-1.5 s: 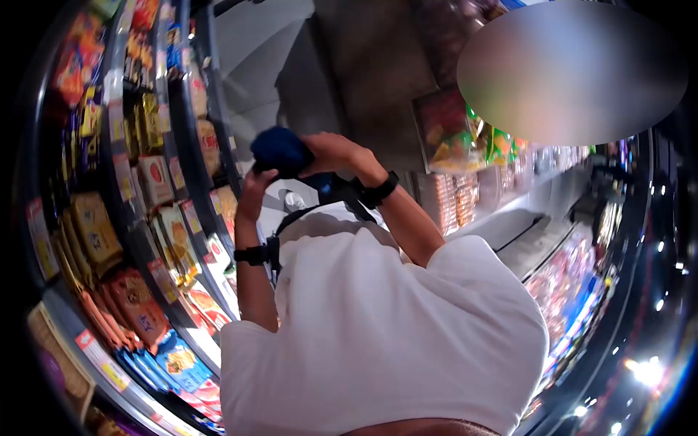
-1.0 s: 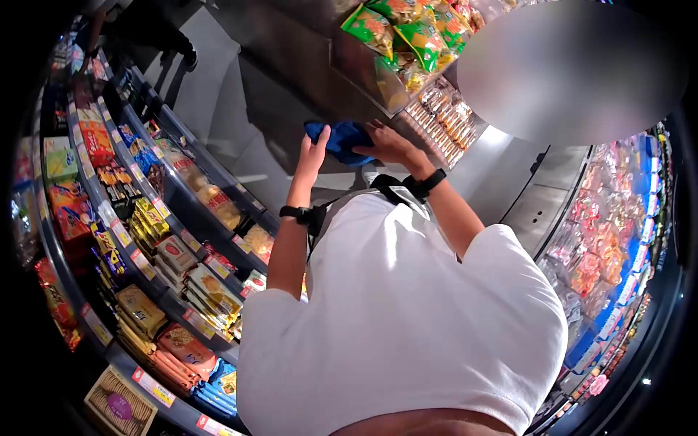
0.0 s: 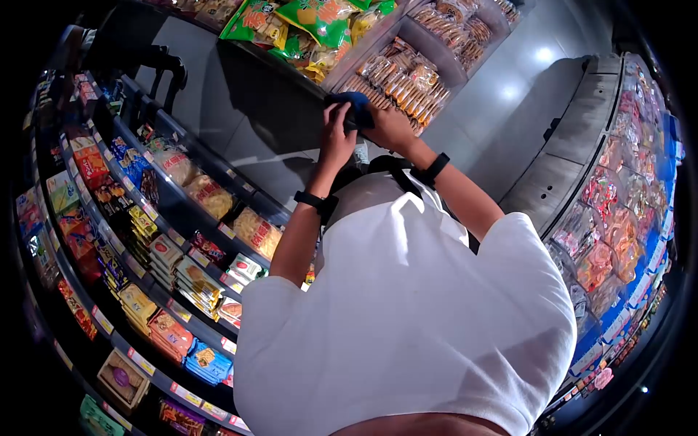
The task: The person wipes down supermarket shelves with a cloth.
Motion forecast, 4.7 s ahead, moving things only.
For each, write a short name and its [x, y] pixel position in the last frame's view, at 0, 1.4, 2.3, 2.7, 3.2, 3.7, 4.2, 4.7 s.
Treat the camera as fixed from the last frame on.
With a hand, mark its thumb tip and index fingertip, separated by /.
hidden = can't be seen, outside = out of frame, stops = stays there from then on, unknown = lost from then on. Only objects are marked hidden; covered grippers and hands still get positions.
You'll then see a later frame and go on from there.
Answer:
dark blue cloth: [351, 109] [407, 149] [433, 36] [447, 50] [458, 71] [487, 86] outside [502, 11]
left hand: [354, 127]/[349, 103] [417, 161]/[409, 145] [457, 74]/[439, 40] [465, 81]/[435, 61] [459, 84]/[450, 85] [478, 82]/[472, 88] [520, 8]/outside [522, 38]/[507, 27]
right hand: [362, 130]/[367, 109] [426, 157]/[419, 146] [455, 54]/[442, 34] [463, 76]/[449, 46] [473, 83]/[460, 72] [506, 79]/[496, 71] outside [514, 24]/[504, 12]

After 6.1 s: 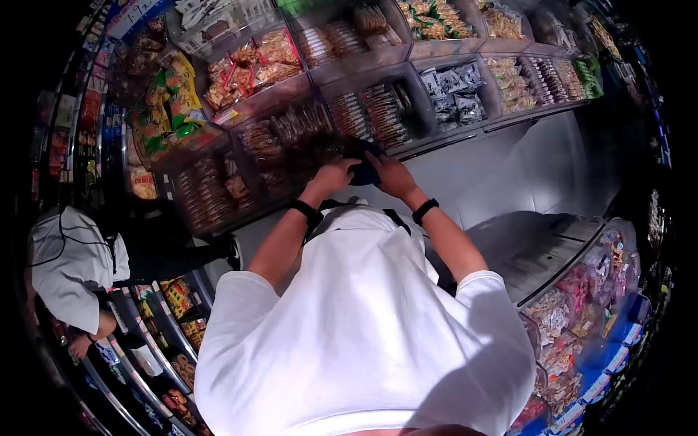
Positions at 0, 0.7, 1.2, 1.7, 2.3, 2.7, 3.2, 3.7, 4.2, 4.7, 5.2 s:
dark blue cloth: [363, 161] [347, 173] [402, 127] [420, 77] [422, 88] [421, 83] [425, 105] [401, 80] [287, 59] [268, 47] [295, 49]
left hand: [351, 174]/[359, 160] [324, 189]/[330, 173] [385, 149]/[387, 123] [421, 91]/[419, 67] [423, 102]/[430, 88] [419, 86]/[418, 69] [413, 114]/[421, 96] [400, 112]/[401, 88] [308, 99]/[293, 74] [261, 70]/[254, 61] [265, 81]/[260, 70]
right hand: [378, 180]/[369, 150] [359, 188]/[363, 158] [415, 128]/[415, 110] [415, 72]/[420, 67] [426, 90]/[428, 86] [413, 70]/[417, 66] [428, 99]/[430, 91] [410, 77]/[404, 62] [290, 53]/[283, 34] [281, 49]/[272, 25] [321, 38]/[319, 20]

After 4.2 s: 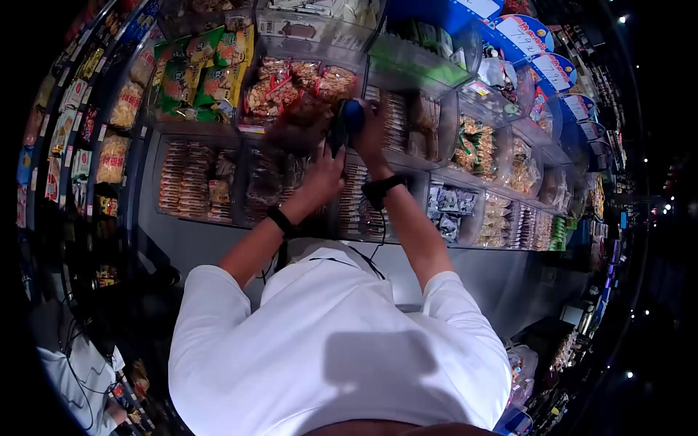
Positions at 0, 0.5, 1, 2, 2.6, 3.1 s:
dark blue cloth: [346, 123] [338, 97] [361, 123] [447, 124] [341, 152] [304, 134]
left hand: [339, 173]/[341, 142] [321, 125]/[317, 102] [316, 134]/[314, 111] [371, 105]/[373, 91] [337, 174]/[349, 154] [323, 208]/[308, 165]
right hand: [352, 117]/[359, 96] [345, 104]/[354, 73] [390, 132]/[399, 112] [451, 133]/[467, 124] [342, 168]/[355, 138] [304, 145]/[305, 125]

